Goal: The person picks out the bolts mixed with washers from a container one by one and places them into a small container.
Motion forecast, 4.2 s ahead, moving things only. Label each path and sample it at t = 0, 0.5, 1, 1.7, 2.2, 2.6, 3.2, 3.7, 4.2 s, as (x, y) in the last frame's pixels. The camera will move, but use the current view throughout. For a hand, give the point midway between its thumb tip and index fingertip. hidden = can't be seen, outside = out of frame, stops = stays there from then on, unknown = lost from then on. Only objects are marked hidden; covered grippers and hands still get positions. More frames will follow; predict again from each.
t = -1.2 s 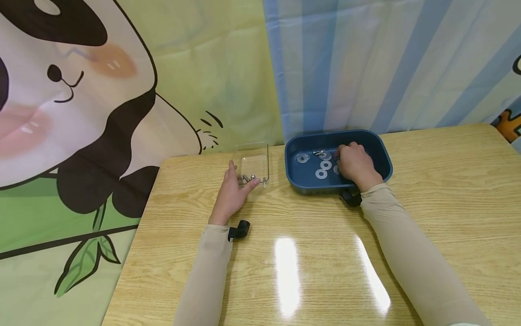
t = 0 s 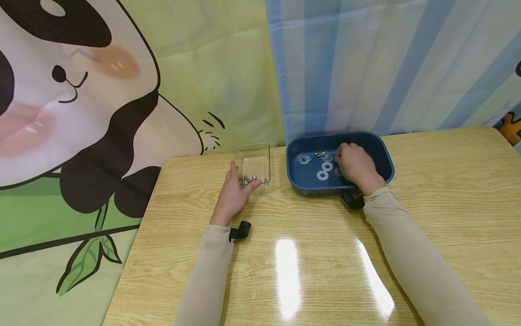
small silver bolt: hidden (326, 156) (316, 160) (298, 163) (282, 167) (272, 168) (265, 172) (263, 175) (261, 177)
right hand: (336, 157) (327, 157) (315, 160) (296, 164) (280, 168) (269, 170) (262, 171) (259, 173) (260, 175)

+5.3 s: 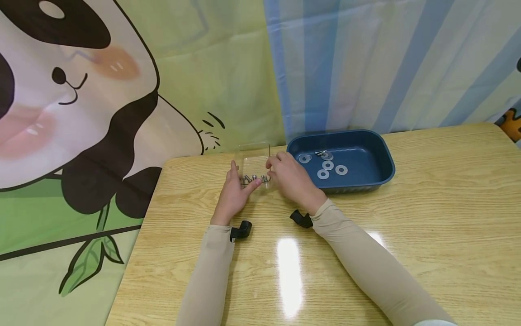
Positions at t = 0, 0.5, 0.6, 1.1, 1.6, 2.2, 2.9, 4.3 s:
right hand: (266, 171) (277, 167) (279, 166) (288, 165) (299, 162) (309, 159) (318, 156) (322, 158)

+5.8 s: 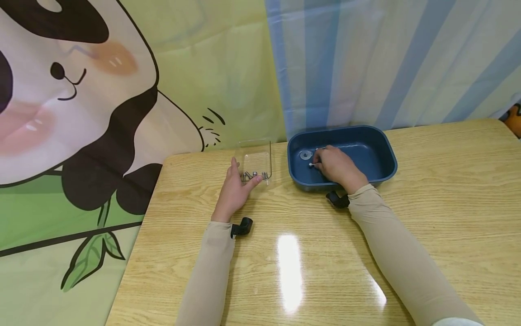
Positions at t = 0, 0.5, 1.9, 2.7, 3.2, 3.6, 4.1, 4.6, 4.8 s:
silver hex bolt: (313, 165) (313, 157) (304, 153) (285, 158) (275, 160) (267, 162) (263, 165) (261, 169) (261, 170)
right hand: (314, 165) (315, 157) (304, 154) (285, 159) (276, 162) (269, 163) (264, 165) stops

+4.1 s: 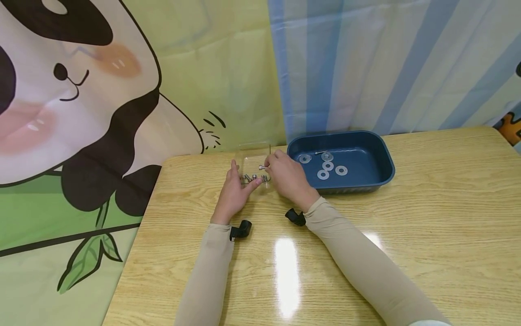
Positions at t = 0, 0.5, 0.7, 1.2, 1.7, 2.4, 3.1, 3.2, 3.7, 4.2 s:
right hand: (264, 168) (263, 170) (264, 172) (261, 170) (270, 167) (286, 161) (300, 156) (302, 156) (309, 157) (315, 156)

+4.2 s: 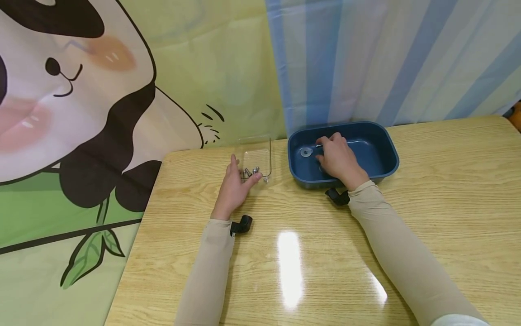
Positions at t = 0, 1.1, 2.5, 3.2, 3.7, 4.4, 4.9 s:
slim silver bolt: (320, 147) (321, 147) (321, 155) (320, 149) (316, 146) (309, 149) (299, 153)
right hand: (316, 150) (322, 150) (327, 155) (325, 150) (320, 148) (312, 150) (302, 154)

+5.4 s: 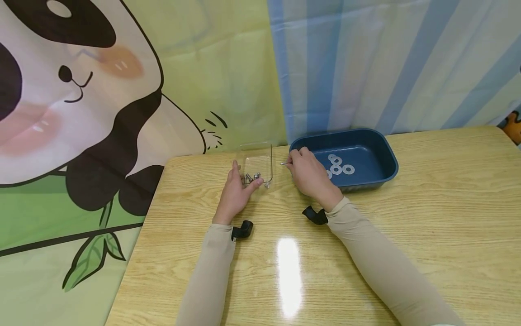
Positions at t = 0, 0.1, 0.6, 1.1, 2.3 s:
slim silver bolt: (285, 164) (281, 163) (269, 166) (262, 166) (255, 177)
right hand: (287, 165) (284, 166) (271, 166) (264, 167) (263, 170)

